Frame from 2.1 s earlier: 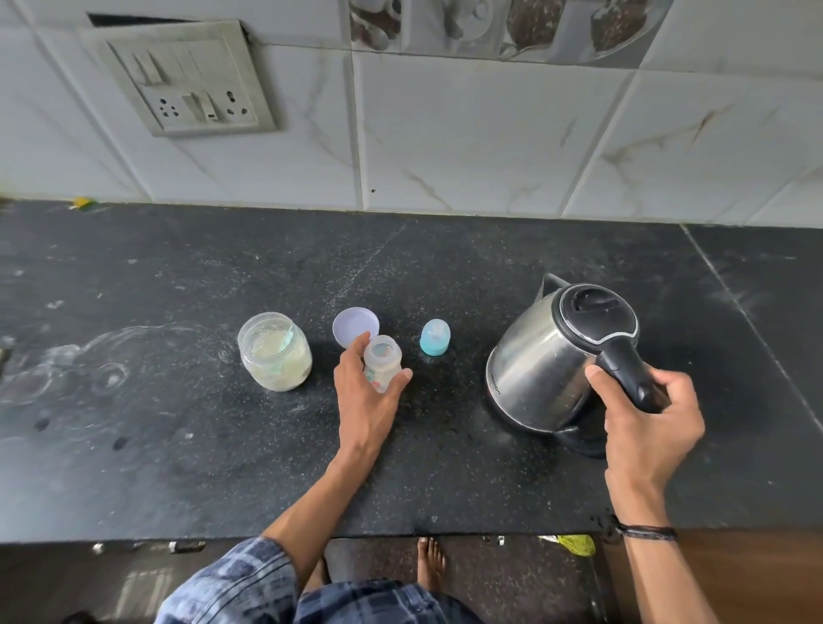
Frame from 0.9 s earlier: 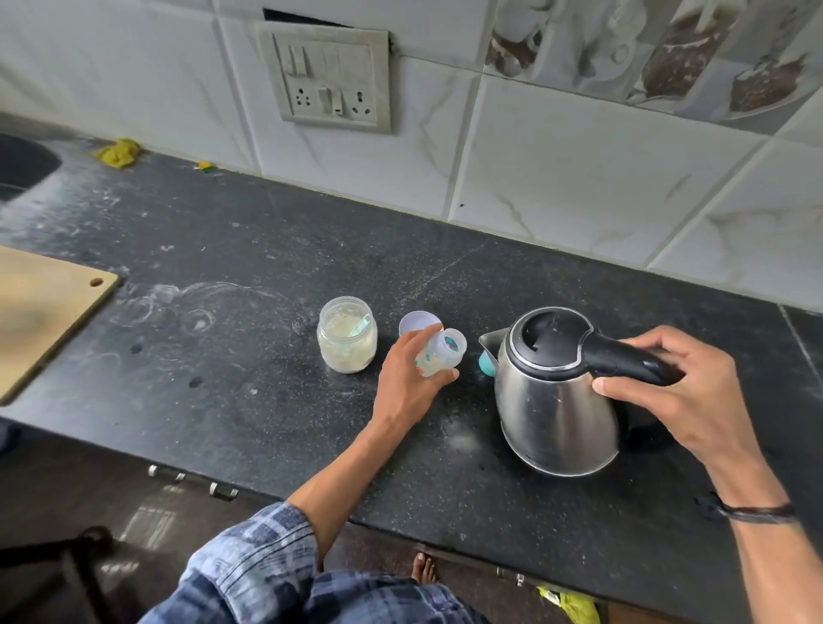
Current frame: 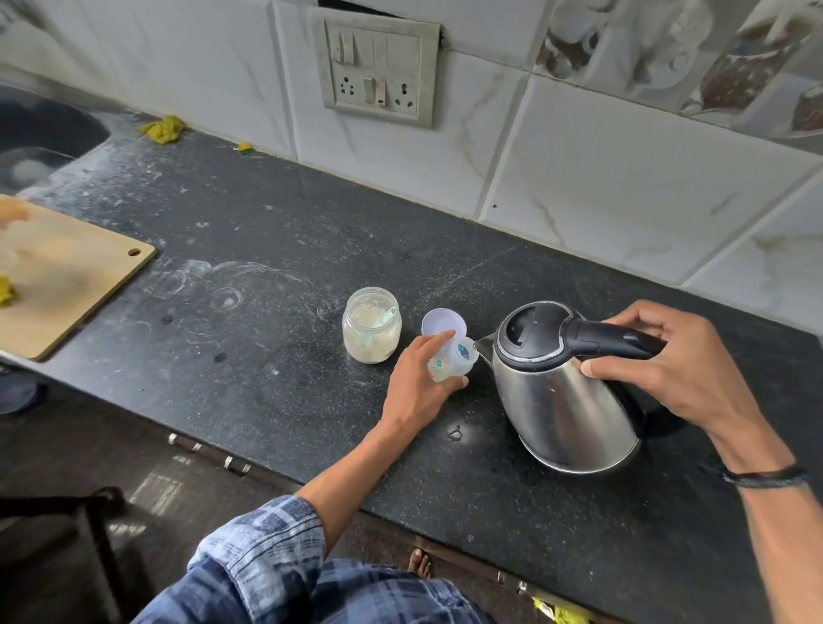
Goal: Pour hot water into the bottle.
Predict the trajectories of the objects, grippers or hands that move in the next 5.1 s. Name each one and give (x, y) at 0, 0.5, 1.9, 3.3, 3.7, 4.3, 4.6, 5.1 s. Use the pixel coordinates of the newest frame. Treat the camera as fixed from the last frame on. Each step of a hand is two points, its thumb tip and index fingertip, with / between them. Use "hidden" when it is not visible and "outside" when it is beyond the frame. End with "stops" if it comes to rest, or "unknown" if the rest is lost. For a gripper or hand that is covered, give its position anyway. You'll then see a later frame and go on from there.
right hand: (586, 374)/(593, 335) (572, 370)/(580, 331) (574, 368)/(580, 329) (569, 364)/(577, 328) (570, 363)/(577, 326) (570, 362)/(577, 325) (564, 363)/(579, 327) (562, 365)/(576, 327)

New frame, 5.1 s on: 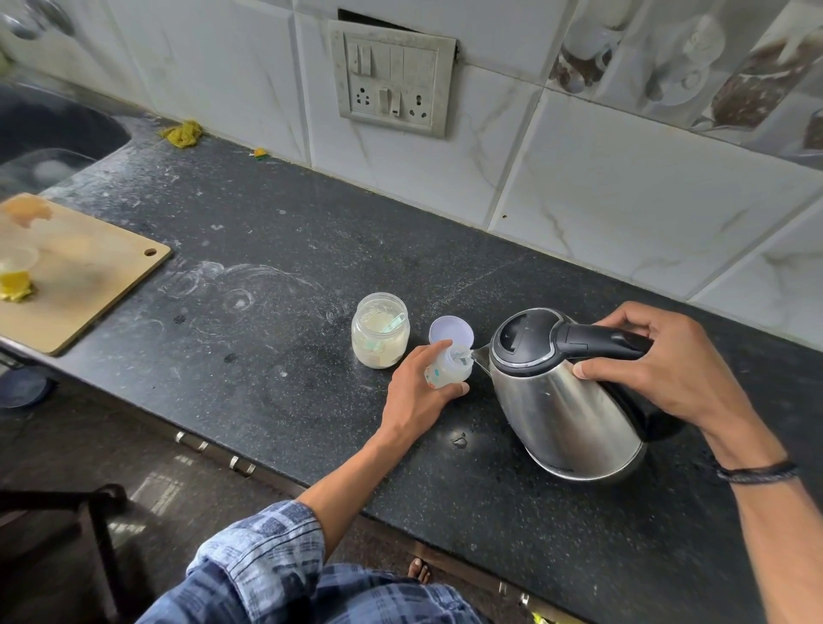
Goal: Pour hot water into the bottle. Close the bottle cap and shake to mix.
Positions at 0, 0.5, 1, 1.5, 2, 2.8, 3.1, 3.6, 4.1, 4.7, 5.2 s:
steel electric kettle with black handle: (564, 398) (565, 399) (566, 399) (588, 409) (621, 433) (657, 441) (656, 433) (669, 436) stops
clear baby bottle: (450, 367) (450, 368) (453, 366) (468, 368) (475, 377) (485, 383) (482, 384) (483, 384) (483, 384) (478, 387) (473, 392)
teal bottle cap with clear cover: hidden hidden hidden (520, 373) (520, 373) (520, 373) (520, 373) (520, 373) (519, 371) (506, 363) (493, 368)
left hand: (467, 385)/(450, 341) (468, 387)/(450, 343) (473, 387)/(455, 342) (488, 389)/(469, 346) (493, 398)/(479, 355) (502, 406)/(498, 359) (497, 407)/(492, 361) (500, 402)/(491, 360) stops
right hand: (571, 375)/(585, 338) (578, 372)/(586, 337) (577, 379)/(594, 342) (626, 396)/(638, 357) (675, 437)/(711, 423) (717, 464)/(768, 483) (708, 456)/(755, 480) (581, 412)/(589, 409) (519, 378)/(523, 352) (498, 377)/(506, 341) (471, 379)/(494, 345)

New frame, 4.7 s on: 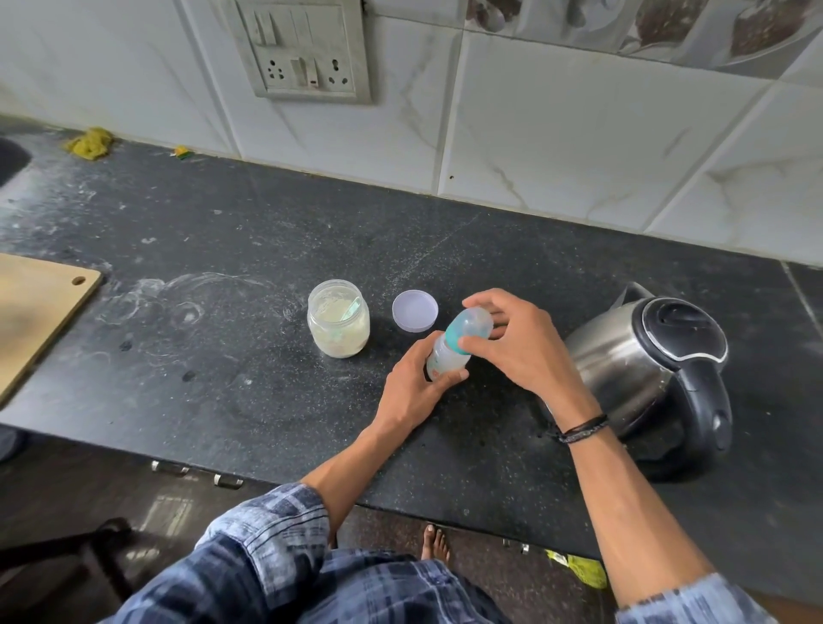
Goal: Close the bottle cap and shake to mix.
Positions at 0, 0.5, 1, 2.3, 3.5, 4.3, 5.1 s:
teal bottle cap with clear cover: (468, 329) (457, 336) stops
right hand: (461, 345)/(463, 307) (436, 352)/(454, 314) (439, 360)/(451, 307) (455, 348)/(456, 313) (459, 343)/(455, 311) (450, 357)/(450, 320) (445, 362)/(448, 318)

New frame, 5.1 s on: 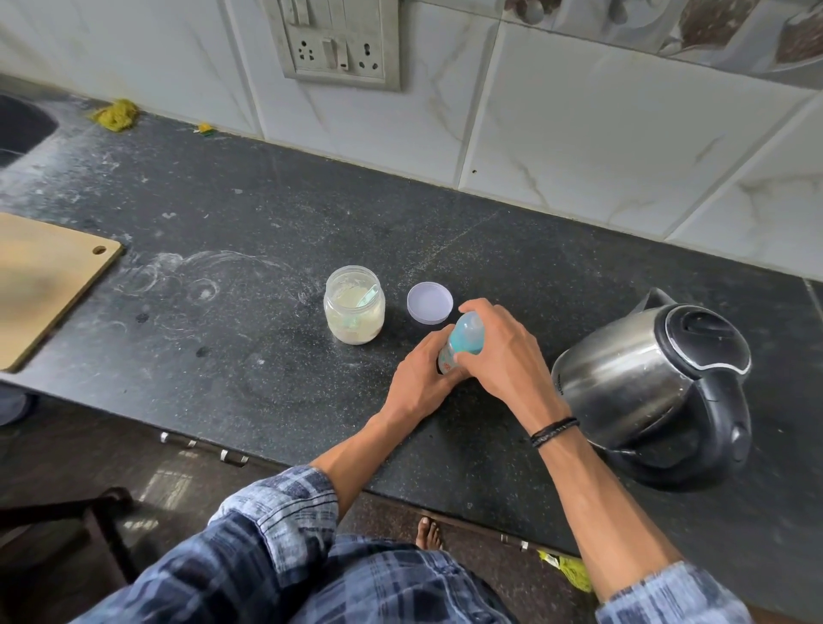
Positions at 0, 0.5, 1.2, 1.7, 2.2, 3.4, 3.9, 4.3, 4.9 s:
left hand: (481, 359)/(466, 323) (476, 362)/(465, 328) (463, 364)/(465, 334) (469, 358)/(467, 328) (461, 362)/(469, 334) (469, 362)/(468, 329) (466, 362)/(468, 329) (472, 363)/(468, 329) (463, 361)/(467, 331)

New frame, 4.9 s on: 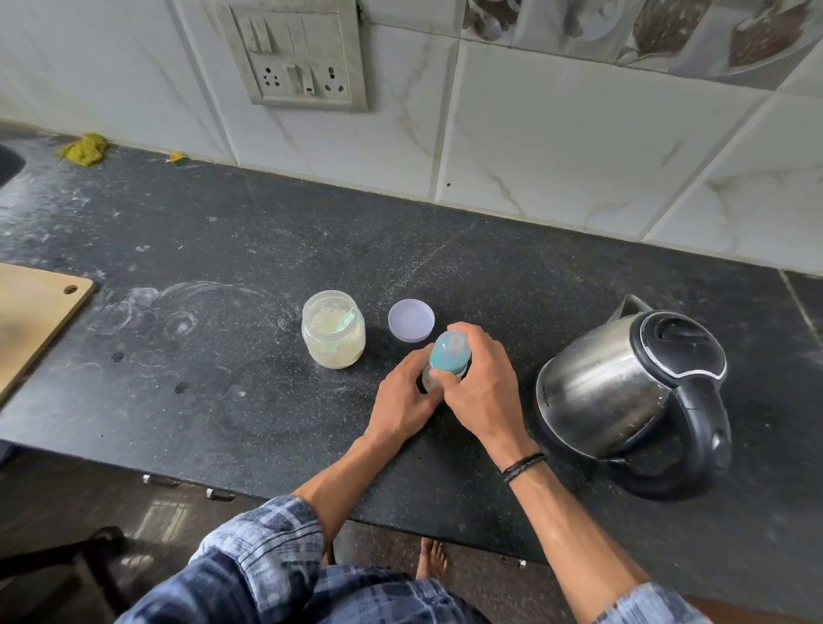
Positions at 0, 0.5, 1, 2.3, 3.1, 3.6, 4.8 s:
clear baby bottle: (432, 378) (430, 377) (434, 376) (435, 377) (439, 378) (438, 377) (461, 367)
teal bottle cap with clear cover: (450, 352) (446, 352) (451, 352) (449, 352) (451, 352) (450, 351) (467, 325)
left hand: (446, 379)/(448, 348) (446, 380)/(448, 348) (460, 382)/(449, 345) (457, 382)/(447, 347) (458, 384)/(446, 347) (458, 383)/(444, 346) (402, 386)/(402, 369)
right hand: (436, 376)/(450, 333) (438, 377)/(442, 327) (444, 378)/(442, 323) (440, 373)/(441, 329) (444, 366)/(442, 328) (439, 366)/(444, 324) (440, 375)/(471, 296)

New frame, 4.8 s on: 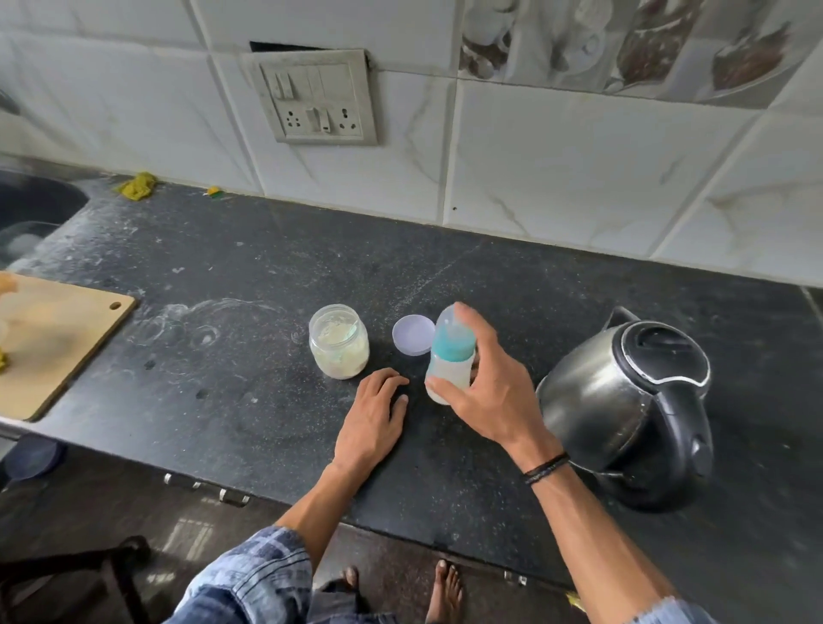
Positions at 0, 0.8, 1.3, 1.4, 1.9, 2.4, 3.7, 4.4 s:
clear baby bottle: (449, 373) (463, 343) (466, 358) (471, 371) (495, 313) (451, 355) (491, 316) (482, 306)
teal bottle cap with clear cover: (454, 333) (536, 308) (516, 310) (505, 318) (584, 279) (487, 300) (569, 282) (561, 280)
right hand: (430, 381)/(456, 305) (447, 338)/(578, 278) (444, 349)/(545, 273) (447, 362)/(529, 280) (477, 311)/(616, 254) (432, 343)/(513, 262) (478, 314)/(614, 255) (472, 302)/(591, 246)

